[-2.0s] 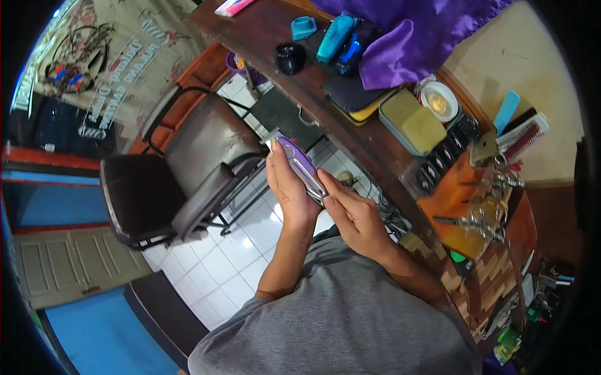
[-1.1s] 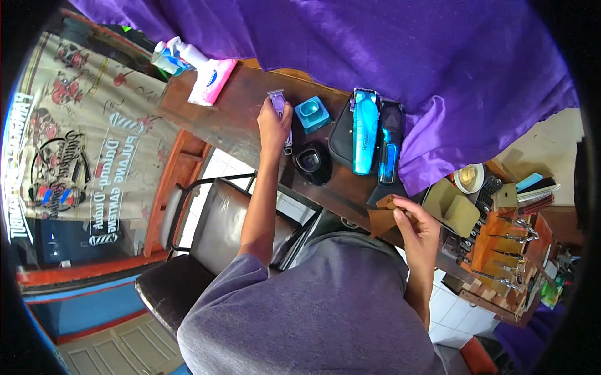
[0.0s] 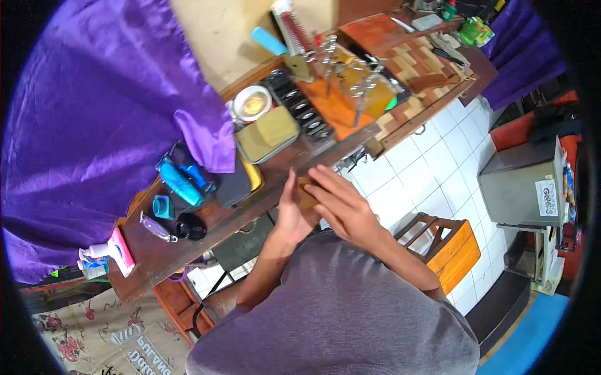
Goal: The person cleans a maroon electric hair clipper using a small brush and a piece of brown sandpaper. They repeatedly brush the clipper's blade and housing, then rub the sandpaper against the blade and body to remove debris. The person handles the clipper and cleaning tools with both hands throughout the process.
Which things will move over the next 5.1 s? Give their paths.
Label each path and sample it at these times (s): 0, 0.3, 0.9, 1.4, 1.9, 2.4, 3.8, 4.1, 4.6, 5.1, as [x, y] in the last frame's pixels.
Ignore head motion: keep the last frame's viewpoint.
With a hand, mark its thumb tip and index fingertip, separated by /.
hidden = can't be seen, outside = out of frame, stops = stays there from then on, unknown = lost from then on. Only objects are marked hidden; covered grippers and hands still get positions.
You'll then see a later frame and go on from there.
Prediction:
piece of brown sandpaper: [305, 191] [391, 184] [467, 131] [478, 82] [454, 69] hidden hidden hidden hidden hidden
maroon electric hair clipper: hidden hidden outside outside outside outside [492, 88] [500, 88] [492, 83] [488, 88]
small black cleaning brush: [448, 57] [448, 57] [448, 57] [448, 57] [441, 54] [441, 55] [499, 84] [500, 79] [507, 106] [495, 65]
left hand: [291, 169]/[328, 170] [386, 147]/[407, 149] [462, 126]/[459, 125] [432, 14]/[414, 2] outside outside [485, 92]/[490, 76] [495, 95]/[494, 81] [485, 83]/[483, 74] [480, 79]/[474, 73]
right hand: [319, 207]/[314, 183] [400, 198]/[400, 170] [475, 128]/[470, 123] [472, 75]/[471, 79] [453, 64]/[449, 56] [450, 61]/[448, 58] [507, 89]/[501, 78] [507, 85]/[501, 76] [510, 106]/[509, 99] [504, 85]/[497, 73]

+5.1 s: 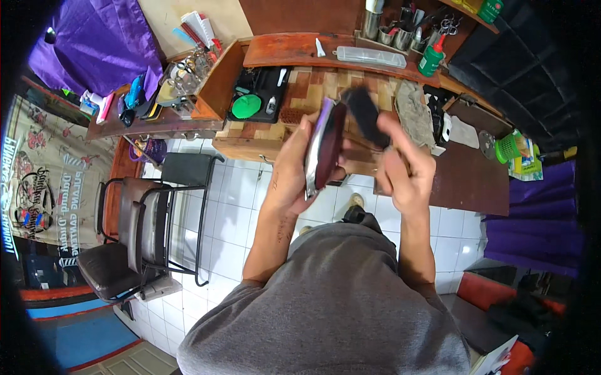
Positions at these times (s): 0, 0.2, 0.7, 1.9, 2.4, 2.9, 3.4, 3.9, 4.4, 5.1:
maroon electric hair clipper: [325, 145] [313, 134] [306, 127] [308, 146] [316, 139] [315, 142] [308, 130] [311, 119] [295, 122] [276, 183]
small black cleaning brush: [368, 119] [314, 197] [337, 121] [343, 113] [311, 187] [345, 119] [314, 172] [315, 168] [354, 147] [303, 166]
left hand: [300, 121]/[332, 119] [290, 108]/[328, 113] [290, 104]/[318, 110] [297, 118]/[328, 121] [301, 116]/[333, 118] [302, 114]/[329, 119] [293, 107]/[319, 110] [286, 97]/[324, 102] [268, 103]/[298, 99] [258, 183]/[265, 159]
right hand: [375, 165]/[366, 133] [349, 203]/[328, 180] [362, 148]/[352, 116] [358, 137]/[354, 110] [343, 198]/[323, 178] [358, 150]/[348, 128] [344, 177]/[326, 162] [340, 179]/[332, 161] [363, 164]/[363, 148] [312, 192]/[308, 190]

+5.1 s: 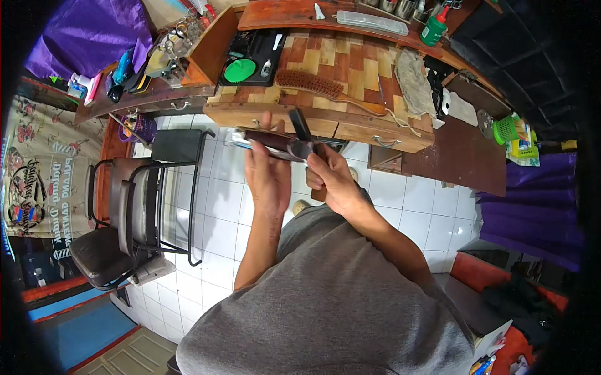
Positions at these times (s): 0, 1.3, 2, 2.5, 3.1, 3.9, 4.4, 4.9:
maroon electric hair clipper: [272, 144] [329, 237] [364, 245] [394, 253] [390, 253] [379, 263] [370, 273] [378, 280]
small black cleaning brush: [301, 127] [367, 213] [406, 234] [408, 201] [409, 209] [424, 220] [400, 212] [416, 209]
left hand: [252, 144]/[259, 121] [354, 261]/[336, 226] [387, 261]/[367, 232] [412, 270]/[400, 232] [412, 269]/[394, 230] [400, 276]/[382, 237] [368, 279]/[376, 245] [371, 279]/[386, 255]
right hand: [312, 154]/[306, 153] [388, 233]/[378, 219] [422, 244]/[418, 230] [424, 217]/[422, 199] [423, 228]/[419, 211] [438, 239]/[435, 221] [415, 232]/[413, 215] [425, 233]/[423, 216]

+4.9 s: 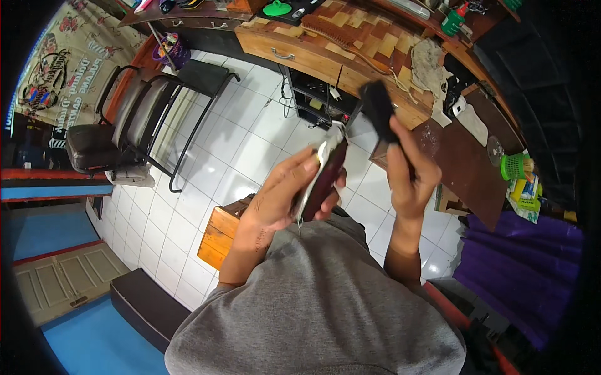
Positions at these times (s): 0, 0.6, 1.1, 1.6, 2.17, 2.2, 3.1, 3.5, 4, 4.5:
maroon electric hair clipper: [321, 173] [311, 177] [308, 168] [324, 164] [322, 158] [322, 158] [315, 142] [309, 142] [319, 150] [327, 160]
small black cleaning brush: [380, 112] [352, 103] [343, 139] [370, 99] [350, 118] [349, 109] [317, 164] [312, 190] [333, 120] [354, 114]
left hand: [311, 157]/[339, 155] [299, 155]/[330, 152] [291, 144]/[322, 144] [314, 138]/[342, 136] [312, 130]/[338, 131] [314, 133]/[340, 133] [273, 119]/[321, 113] [290, 131]/[312, 113] [274, 121]/[314, 110] [303, 137]/[326, 114]
right hand: [388, 148]/[387, 121] [365, 138]/[363, 111] [365, 163]/[357, 136] [376, 136]/[378, 109] [370, 140]/[368, 114] [367, 137]/[364, 112] [356, 185]/[340, 168] [350, 193]/[333, 179] [359, 145]/[353, 123] [383, 145]/[374, 126]

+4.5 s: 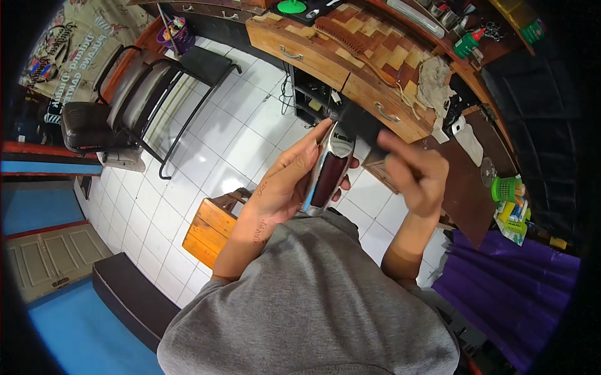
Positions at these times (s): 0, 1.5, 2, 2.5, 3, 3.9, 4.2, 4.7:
maroon electric hair clipper: [330, 169] [323, 168] [319, 166] [316, 165] [325, 164] [337, 166] [323, 167] [318, 165]
small black cleaning brush: [362, 127] [362, 151] [322, 211] [362, 122] [357, 142] [345, 184] [329, 222] [345, 144]
left hand: [310, 145]/[333, 122] [311, 137]/[337, 138] [303, 135]/[331, 136] [306, 133]/[336, 132] [315, 129]/[339, 133] [323, 136]/[346, 128] [314, 134]/[345, 133] [301, 132]/[333, 130]
right hand: [387, 161]/[380, 141] [378, 174]/[374, 152] [358, 212]/[345, 197] [375, 158]/[373, 135] [373, 172]/[365, 156] [369, 201]/[360, 184] [365, 208]/[354, 192] [367, 159]/[363, 143]

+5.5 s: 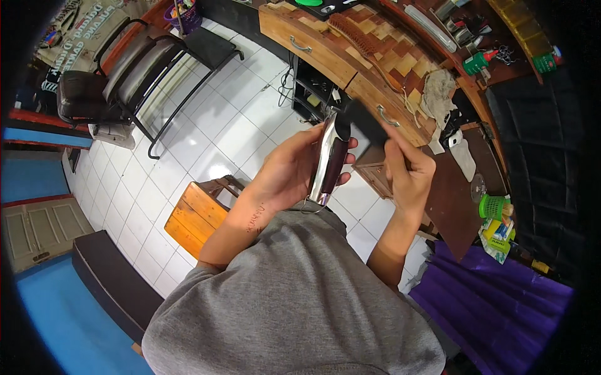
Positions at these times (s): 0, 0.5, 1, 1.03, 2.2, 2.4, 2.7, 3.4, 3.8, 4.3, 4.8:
piece of brown sandpaper: hidden hidden hidden hidden hidden hidden [340, 186] [353, 185] hidden hidden hidden
maroon electric hair clipper: [330, 159] [329, 153] [326, 161] [325, 160] [292, 143] [285, 145] [295, 154] [307, 157] [288, 140] [278, 134] [268, 138]
small black cleaning brush: [367, 125] [327, 193] [386, 113] [381, 118] [347, 123] [378, 94] [324, 113] [350, 113] [322, 183] [314, 174] [301, 165]
left hand: [314, 122]/[346, 127] [314, 122]/[344, 128] [324, 142]/[335, 128] [327, 148]/[335, 130] [298, 146]/[300, 122] [293, 137]/[293, 114] [267, 112]/[315, 124] [277, 116]/[321, 124] [261, 105]/[301, 109] [243, 98]/[287, 100] [234, 103]/[277, 104]
right hand: [374, 168]/[368, 148] [362, 186]/[354, 170] [396, 142]/[395, 124] [393, 147]/[390, 130] [374, 143]/[368, 130] [383, 132]/[384, 110] [307, 186]/[326, 134] [324, 172]/[339, 138] [352, 204]/[349, 180] [347, 187]/[340, 168] [332, 178]/[326, 159]

